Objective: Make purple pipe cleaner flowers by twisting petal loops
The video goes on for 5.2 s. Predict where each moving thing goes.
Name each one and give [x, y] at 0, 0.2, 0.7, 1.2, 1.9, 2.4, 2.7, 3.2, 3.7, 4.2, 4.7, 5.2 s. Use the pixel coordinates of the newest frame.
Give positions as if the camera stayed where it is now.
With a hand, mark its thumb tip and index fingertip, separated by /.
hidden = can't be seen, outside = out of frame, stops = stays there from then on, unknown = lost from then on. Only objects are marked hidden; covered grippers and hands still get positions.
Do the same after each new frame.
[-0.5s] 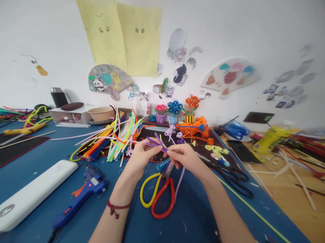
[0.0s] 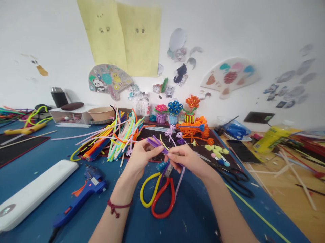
bunch of purple pipe cleaners: [164, 148] [163, 149] [162, 149] [162, 148] [165, 158] stops
left hand: [166, 148]/[162, 146] [166, 147]/[161, 145] [160, 140]/[156, 143] [160, 139]/[157, 144] [166, 142]/[160, 154] [171, 149]/[166, 155] [171, 149]/[164, 156] [166, 144]/[162, 155] [167, 143]/[162, 150] [168, 144]/[162, 150] [166, 144]/[160, 152] [170, 148]/[163, 154]
right hand: [165, 154]/[166, 163] [165, 154]/[165, 162] [165, 152]/[163, 161] [163, 152]/[163, 159] [166, 158]/[164, 167] [165, 155]/[167, 161] [163, 158]/[165, 164] [164, 160]/[166, 165] [163, 161]/[166, 166] [163, 161]/[166, 166] [163, 162]/[166, 168] [164, 163]/[168, 169]

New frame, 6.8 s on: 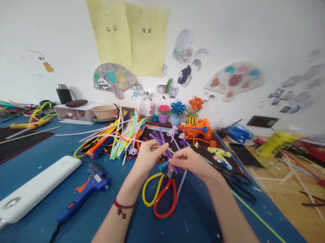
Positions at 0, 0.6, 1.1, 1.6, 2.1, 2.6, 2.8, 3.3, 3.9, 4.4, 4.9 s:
bunch of purple pipe cleaners: [168, 153] [169, 153] [169, 155] [169, 155] [168, 157] [168, 160] [169, 160] [169, 159] [172, 160] stops
left hand: [171, 144]/[163, 152] [172, 146]/[166, 154] [173, 147]/[166, 155] [174, 148]/[165, 155] [171, 143]/[164, 154] [171, 143]/[166, 152] [169, 142]/[165, 150] [170, 143]/[164, 152] [169, 144]/[164, 148] [165, 143]/[159, 145] [160, 142]/[156, 145]
right hand: [167, 162]/[169, 170] [168, 153]/[167, 162] [167, 154]/[168, 159] [168, 155]/[168, 161] [166, 163]/[169, 164] [167, 170]/[175, 170] [168, 166]/[173, 169] [165, 162]/[164, 168] [167, 165]/[170, 172] [173, 169]/[177, 177] [176, 174]/[181, 180]

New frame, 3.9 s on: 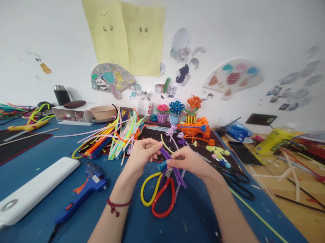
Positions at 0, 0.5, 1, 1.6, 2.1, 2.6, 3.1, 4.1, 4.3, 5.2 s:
bunch of purple pipe cleaners: [169, 160] [171, 161] [170, 161] [168, 161] [169, 159] [169, 156] [168, 155] [180, 163] [180, 164] [177, 165]
left hand: [166, 143]/[161, 147] [162, 142]/[156, 145] [158, 141]/[154, 144] [161, 143]/[157, 145] [161, 140]/[156, 144] [173, 147]/[168, 154] [168, 147]/[165, 151] [173, 157]/[172, 162] stops
right hand: [165, 165]/[168, 171] [171, 169]/[175, 177] [173, 173]/[178, 179] [163, 171]/[168, 174] [167, 169]/[173, 172] [167, 167]/[174, 170] [169, 166]/[172, 173] [177, 166]/[179, 169] [180, 166]/[179, 169] [176, 165]/[180, 172]

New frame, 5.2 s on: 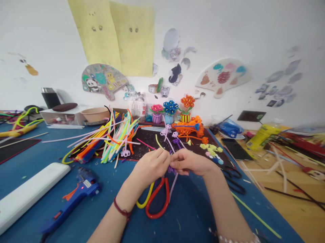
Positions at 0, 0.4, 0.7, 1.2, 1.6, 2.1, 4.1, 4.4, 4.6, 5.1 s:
bunch of purple pipe cleaners: [171, 165] [168, 159] [165, 155] [165, 156] [165, 155] [163, 155] [170, 141] [169, 147] stops
left hand: [167, 159]/[166, 163] [165, 155]/[170, 151] [165, 147]/[164, 145] [167, 148]/[167, 151] [166, 145]/[165, 150] [162, 143]/[160, 154] [174, 155]/[177, 152] [164, 140]/[159, 142] [162, 143]/[155, 146] [153, 141]/[148, 145]
right hand: [169, 166]/[174, 172] [166, 163]/[174, 169] [162, 159]/[167, 164] [162, 162]/[167, 166] [162, 159]/[168, 165] [161, 162]/[168, 167] [173, 151]/[175, 160] [170, 151]/[173, 160] [166, 150]/[170, 159] [168, 142]/[169, 144]

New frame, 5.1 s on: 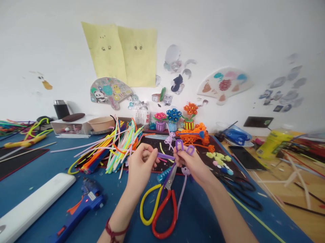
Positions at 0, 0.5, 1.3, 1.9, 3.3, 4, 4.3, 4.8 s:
left hand: [159, 150]/[154, 154] [162, 152]/[160, 154] [163, 155]/[163, 154] [162, 154]/[162, 156] [169, 158]/[169, 157] [169, 159]/[169, 159] [170, 159]/[168, 158] [169, 160]/[169, 157]
right hand: [174, 151]/[175, 153] [170, 154]/[172, 163] [171, 155]/[175, 164] [172, 155]/[175, 165] [174, 145]/[174, 155] [174, 147]/[176, 155] [175, 146]/[175, 154] [178, 145]/[176, 151]

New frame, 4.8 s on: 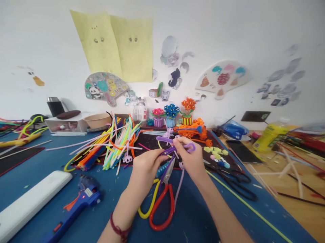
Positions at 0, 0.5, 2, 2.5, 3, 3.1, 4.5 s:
bunch of purple pipe cleaners: [173, 148] [172, 148] [169, 154] [170, 155] [167, 147] [167, 148] [169, 150]
left hand: [166, 155]/[166, 152] [162, 160]/[167, 156] [166, 158]/[167, 165] [169, 162]/[167, 163] [164, 153]/[165, 156] [165, 153]/[166, 156] [165, 159]/[166, 153]
right hand: [175, 140]/[172, 147] [174, 141]/[172, 147] [169, 147]/[171, 154] [170, 147]/[173, 155] [170, 146]/[169, 148] [170, 145]/[166, 144] [171, 143]/[171, 146]

